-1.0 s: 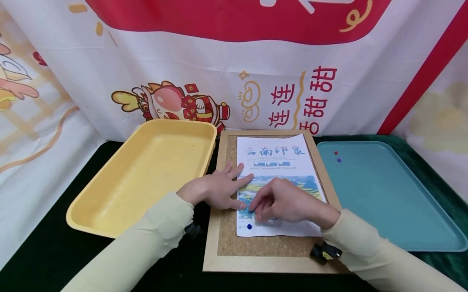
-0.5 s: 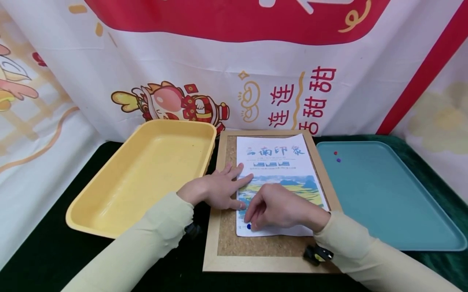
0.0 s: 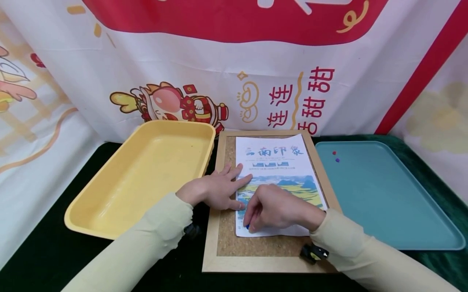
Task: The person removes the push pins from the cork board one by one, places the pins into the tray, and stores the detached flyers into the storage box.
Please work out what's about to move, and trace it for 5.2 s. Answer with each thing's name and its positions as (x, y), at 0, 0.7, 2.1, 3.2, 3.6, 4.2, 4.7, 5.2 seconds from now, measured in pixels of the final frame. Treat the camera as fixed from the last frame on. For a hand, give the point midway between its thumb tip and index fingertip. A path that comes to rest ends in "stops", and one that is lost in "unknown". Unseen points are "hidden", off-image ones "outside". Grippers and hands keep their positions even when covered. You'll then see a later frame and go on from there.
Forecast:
dark blue push pin: (247, 226) hidden (261, 187) (291, 155) (302, 151) (318, 148) (329, 150) (338, 157)
right hand: (244, 228) (245, 225) (258, 186) (287, 155) (298, 149) (313, 144) (324, 147) (333, 153)

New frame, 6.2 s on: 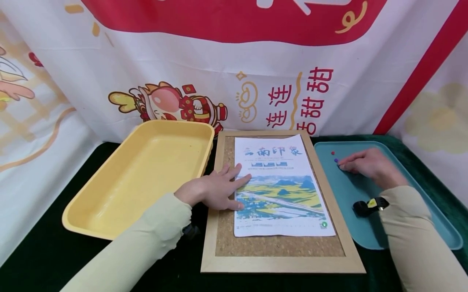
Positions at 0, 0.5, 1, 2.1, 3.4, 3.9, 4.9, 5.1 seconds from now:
right hand: (338, 163) (338, 162) (338, 161) (337, 162) (333, 145) (325, 150) (315, 213) (317, 219)

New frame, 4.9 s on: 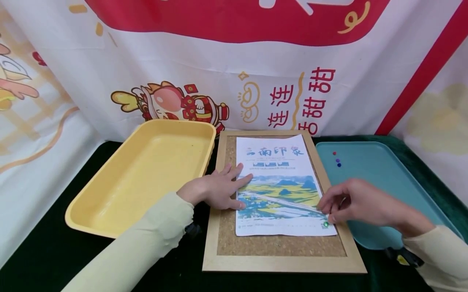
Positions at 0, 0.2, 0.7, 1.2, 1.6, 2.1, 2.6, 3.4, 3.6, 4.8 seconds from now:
green push pin: (325, 224) (325, 224) (324, 225) (325, 225) (325, 225) (325, 224) (325, 223) (325, 221) (325, 208) (343, 160)
right hand: (316, 213) (318, 219) (319, 223) (319, 224) (319, 223) (321, 223) (322, 221) (322, 218) (321, 204) (340, 156)

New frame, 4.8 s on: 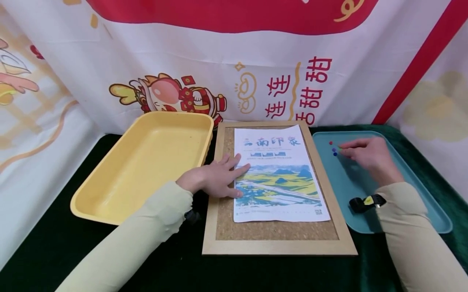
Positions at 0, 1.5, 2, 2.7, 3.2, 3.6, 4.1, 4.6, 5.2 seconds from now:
white flyer with landscape picture: (275, 171) (275, 171) (275, 171) (275, 171) (275, 171) (274, 171) (274, 165) (273, 150) (266, 150)
right hand: (337, 147) (340, 153) (318, 144) (300, 149) (302, 148) (300, 151) (302, 149) (304, 144) (300, 140)

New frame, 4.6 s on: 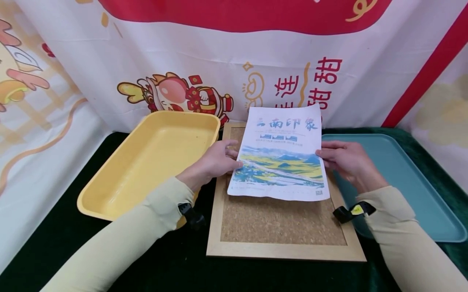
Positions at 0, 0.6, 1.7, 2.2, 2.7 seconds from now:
white flyer with landscape picture: (281, 151) (274, 151) (213, 143) (183, 147) hidden
left hand: (238, 152) (230, 148) (171, 144) (144, 147) unknown
right hand: (312, 146) (308, 141) (250, 127) (222, 131) unknown

